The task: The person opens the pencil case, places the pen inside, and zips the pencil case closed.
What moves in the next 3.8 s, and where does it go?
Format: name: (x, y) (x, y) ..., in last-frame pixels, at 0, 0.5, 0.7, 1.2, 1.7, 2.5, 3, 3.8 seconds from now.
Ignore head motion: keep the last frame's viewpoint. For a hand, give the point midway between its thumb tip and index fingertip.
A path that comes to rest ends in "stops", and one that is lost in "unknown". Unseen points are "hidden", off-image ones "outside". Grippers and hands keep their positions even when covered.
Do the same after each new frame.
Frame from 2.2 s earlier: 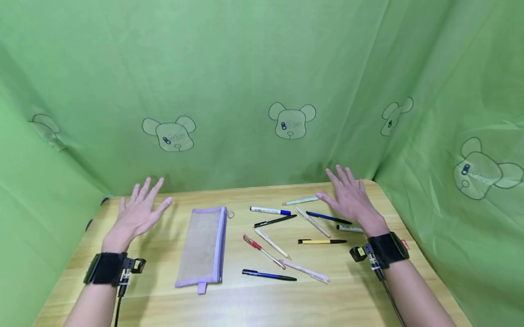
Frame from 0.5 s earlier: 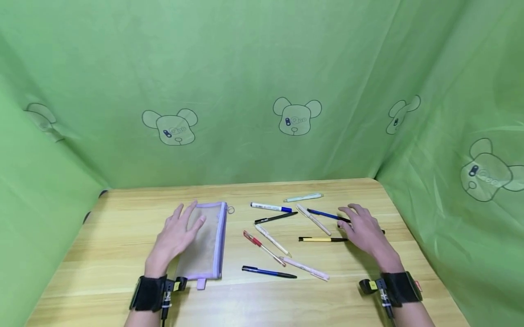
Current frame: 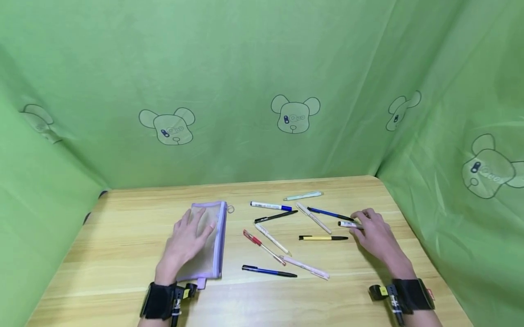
white marker with black cap: (359, 226) (360, 228) (360, 229) (360, 231) (358, 230) (339, 224) (307, 222) (272, 231)
left hand: (210, 215) (216, 221) (218, 223) (217, 224) (214, 220) stops
right hand: (352, 223) (354, 228) (355, 229) (356, 230) (356, 231) (336, 222) (307, 220) (270, 224)

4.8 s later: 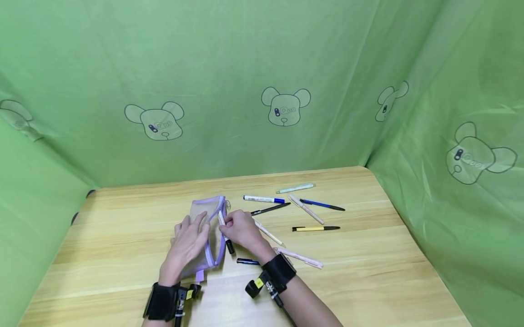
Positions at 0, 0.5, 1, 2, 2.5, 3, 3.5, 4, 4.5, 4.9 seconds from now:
white marker with black cap: (226, 233) (215, 233) hidden hidden hidden hidden hidden hidden hidden hidden
blue and black ballpoint pen: (260, 263) (260, 263) (260, 263) (260, 263) (260, 263) (260, 263) (265, 261) (265, 261) (260, 246) (251, 235)
right hand: (224, 229) (219, 225) (224, 222) (234, 223) (252, 237) (262, 255) (266, 261) (265, 261) (262, 247) (252, 234)

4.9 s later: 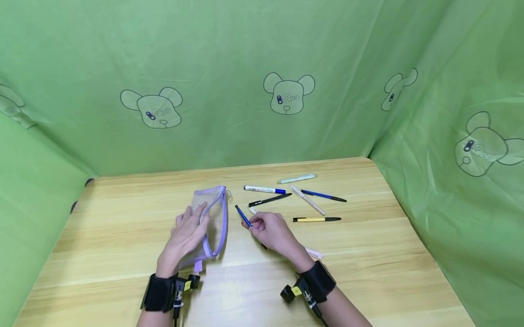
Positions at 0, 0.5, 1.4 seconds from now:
blue and black ballpoint pen: (251, 227) (235, 224) hidden
right hand: (252, 226) (234, 220) (231, 211)

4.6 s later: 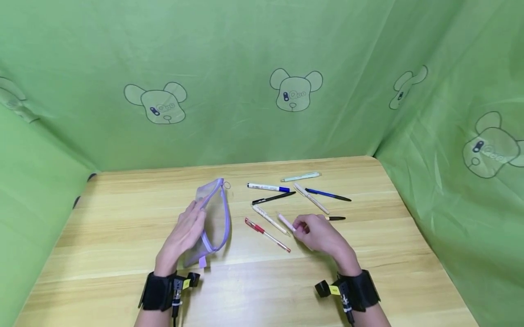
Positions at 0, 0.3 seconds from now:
pale pink pen: (296, 232) (274, 222)
right hand: (296, 232) (273, 223)

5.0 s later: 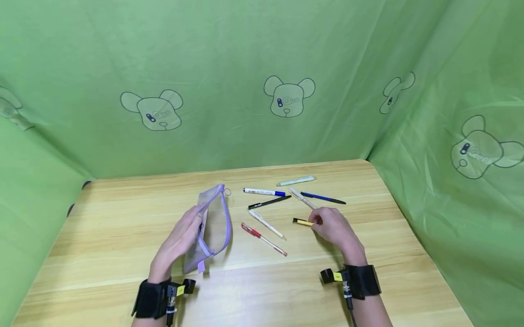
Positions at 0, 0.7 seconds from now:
yellow and black pen: (316, 225) (292, 224)
right hand: (312, 225) (289, 219)

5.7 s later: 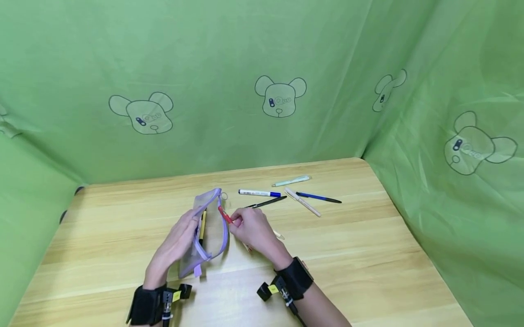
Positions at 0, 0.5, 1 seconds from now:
red-capped clear pen: (234, 229) (222, 227) (204, 231)
right hand: (233, 224) (220, 217) (215, 217)

